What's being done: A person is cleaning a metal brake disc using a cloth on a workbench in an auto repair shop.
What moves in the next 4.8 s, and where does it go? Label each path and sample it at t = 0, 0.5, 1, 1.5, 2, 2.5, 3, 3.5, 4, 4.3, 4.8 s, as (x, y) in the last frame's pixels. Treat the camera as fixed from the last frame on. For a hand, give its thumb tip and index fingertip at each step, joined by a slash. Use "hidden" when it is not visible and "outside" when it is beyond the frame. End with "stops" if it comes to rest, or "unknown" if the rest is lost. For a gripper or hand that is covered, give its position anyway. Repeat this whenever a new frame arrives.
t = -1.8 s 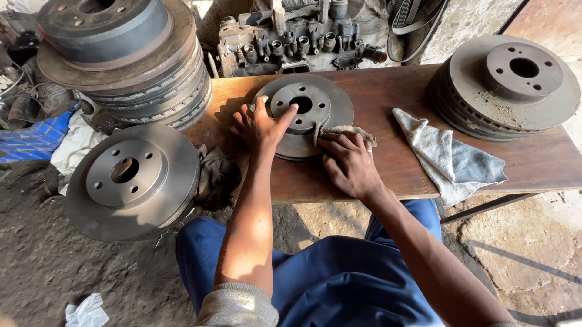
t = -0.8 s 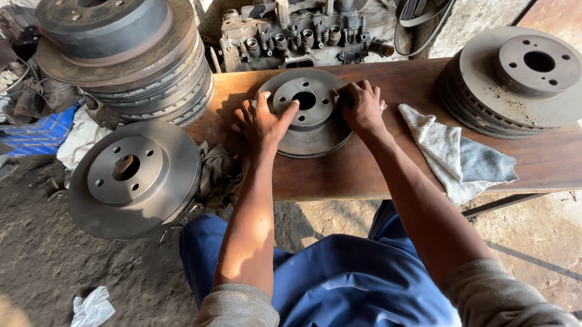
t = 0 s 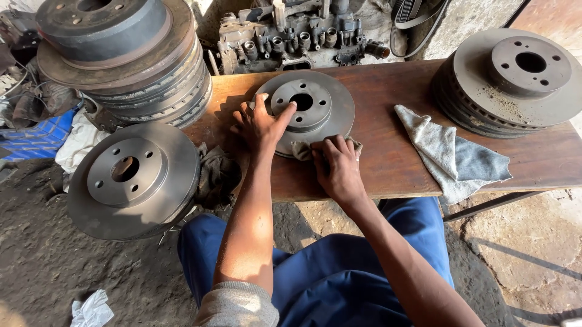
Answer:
small dirty beige rag: (316, 148) (371, 146) (362, 151) (357, 140) (359, 119) (355, 91) (351, 115) (346, 136) (357, 110) (359, 104) (362, 103)
left hand: (294, 105)/(266, 100) (295, 105)/(267, 99) (295, 104)/(266, 100) (298, 103)/(259, 87) (299, 103)/(261, 90) (299, 102)/(259, 88) (292, 104)/(261, 91) (293, 104)/(255, 92) (296, 110)/(252, 110) (301, 108)/(267, 107) (306, 108)/(263, 88)
right hand: (312, 154)/(313, 150) (383, 145)/(371, 132) (352, 169)/(365, 162) (347, 146)/(350, 130) (350, 123)/(353, 113) (349, 94)/(348, 87) (352, 127)/(349, 123) (340, 156)/(340, 141) (352, 123)/(353, 111) (357, 114)/(355, 105) (363, 108)/(358, 101)

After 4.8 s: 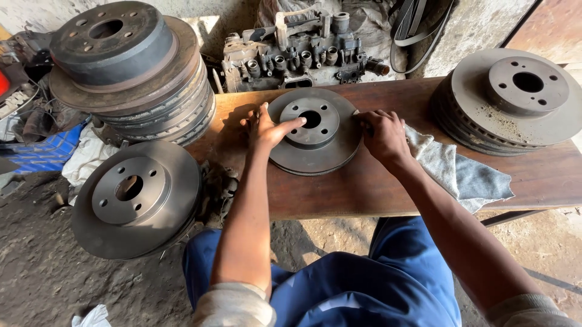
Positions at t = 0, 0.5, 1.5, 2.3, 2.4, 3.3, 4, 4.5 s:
small dirty beige rag: (361, 119) (342, 105) (337, 147) (294, 152) (289, 154) (344, 127) (311, 154) (314, 130)
left hand: (306, 125)/(264, 105) (302, 120)/(265, 103) (302, 123)/(271, 104) (302, 121)/(272, 104) (303, 124)/(274, 108) (301, 121)/(274, 105) (301, 121)/(273, 104) (262, 111)/(256, 124)
right hand: (362, 124)/(357, 117) (341, 110)/(337, 107) (333, 156)/(333, 148) (290, 168)/(291, 158) (282, 173)/(284, 159) (342, 145)/(345, 127) (312, 179)/(309, 157) (315, 149)/(315, 133)

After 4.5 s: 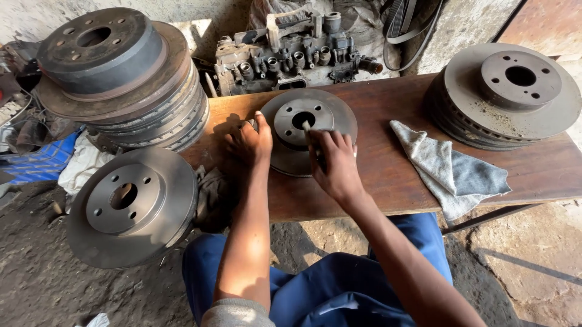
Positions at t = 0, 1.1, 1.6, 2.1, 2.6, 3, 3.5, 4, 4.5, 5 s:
grey vented four-hole brake disc: (306, 130) (279, 106) (288, 106) (310, 108) (314, 111) (316, 109) (318, 108) (321, 107) stops
small dirty beige rag: (310, 133) (298, 113) (313, 122) (356, 115) (343, 116) (337, 92) (344, 96) (333, 64) (332, 93) (333, 156)
left hand: (258, 115)/(252, 128) (258, 69)/(251, 48) (276, 67)/(264, 38) (324, 65)/(288, 44) (335, 62)/(293, 57) (320, 49)/(302, 74) (320, 54)/(321, 61) (318, 46)/(299, 59) (315, 47)/(310, 58) (321, 39)/(301, 61)
right hand: (311, 151)/(311, 135) (275, 105)/(288, 114) (310, 115)/(305, 118) (377, 106)/(372, 102) (335, 128)/(354, 101) (331, 97)/(334, 83) (334, 67)/(338, 74) (331, 64)/(340, 78) (334, 114)/(328, 100) (344, 170)/(330, 163)

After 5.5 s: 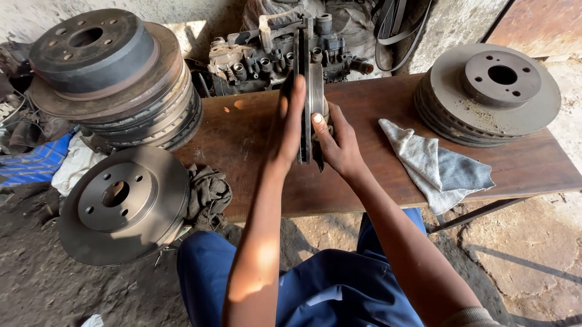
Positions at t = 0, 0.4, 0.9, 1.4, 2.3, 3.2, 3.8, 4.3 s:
small dirty beige rag: (320, 150) (325, 140) (320, 128) (321, 84) (320, 109) (315, 107) (319, 78) (309, 63)
left hand: (314, 75)/(303, 73) (306, 74)/(310, 87) (293, 39)/(297, 40) (293, 34)/(304, 38) (295, 28)/(295, 38) (298, 102)/(303, 106) (296, 42)/(312, 49) (290, 39)/(308, 46)
right hand: (323, 114)/(318, 103) (316, 103)/(314, 108) (314, 63)/(326, 108) (308, 59)/(308, 42) (316, 124)/(330, 128) (313, 109)/(317, 99) (312, 66)/(317, 56) (305, 60)/(297, 47)

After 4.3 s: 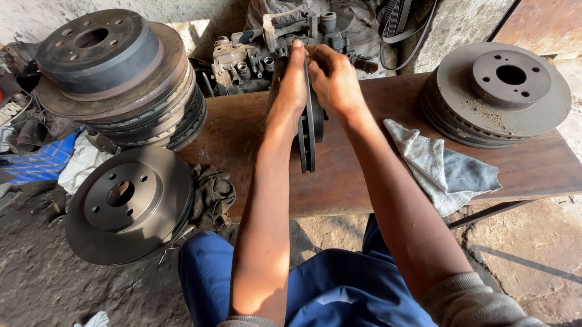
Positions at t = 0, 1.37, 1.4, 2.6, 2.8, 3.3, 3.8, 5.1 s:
grey vented four-hole brake disc: (308, 107) (305, 105) (304, 105) (301, 102) (303, 100) (300, 92) (306, 102) (304, 97)
small dirty beige rag: (315, 65) (314, 73) (316, 71) (315, 113) (317, 108) (311, 93) (320, 91) (313, 105)
left hand: (296, 43)/(314, 49) (294, 35)/(304, 51) (294, 35)/(298, 43) (293, 42)/(296, 36) (307, 64)/(304, 74) (300, 75)/(314, 92) (296, 38)/(298, 43) (293, 30)/(296, 45)
right hand: (310, 62)/(302, 50) (311, 63)/(311, 67) (311, 61)/(312, 66) (313, 135)/(310, 121) (313, 128)/(312, 113) (309, 103)/(307, 89) (309, 57)/(300, 30) (319, 117)/(317, 85)

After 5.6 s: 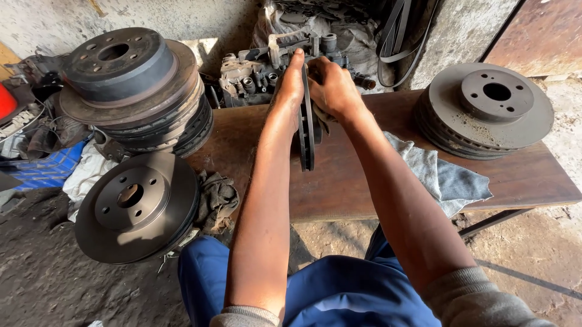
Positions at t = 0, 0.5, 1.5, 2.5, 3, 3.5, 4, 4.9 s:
grey vented four-hole brake disc: (307, 110) (302, 104) (307, 103) (303, 102) (302, 102) (299, 94) (302, 99) (300, 99)
small dirty beige rag: (320, 111) (317, 110) (316, 115) (316, 98) (308, 85) (310, 95) (310, 84) (310, 84)
left hand: (299, 50)/(307, 64) (303, 137)/(308, 145) (295, 49)/(310, 63) (291, 51)/(294, 50) (291, 48)/(294, 45) (303, 104)/(307, 115) (292, 68)/(318, 81) (289, 38)/(293, 50)
right hand: (305, 76)/(308, 66) (312, 79)/(312, 62) (308, 73)/(306, 66) (312, 71)/(306, 67) (310, 95)/(305, 76) (311, 104)/(306, 83) (309, 85)/(307, 66) (309, 103)/(304, 80)

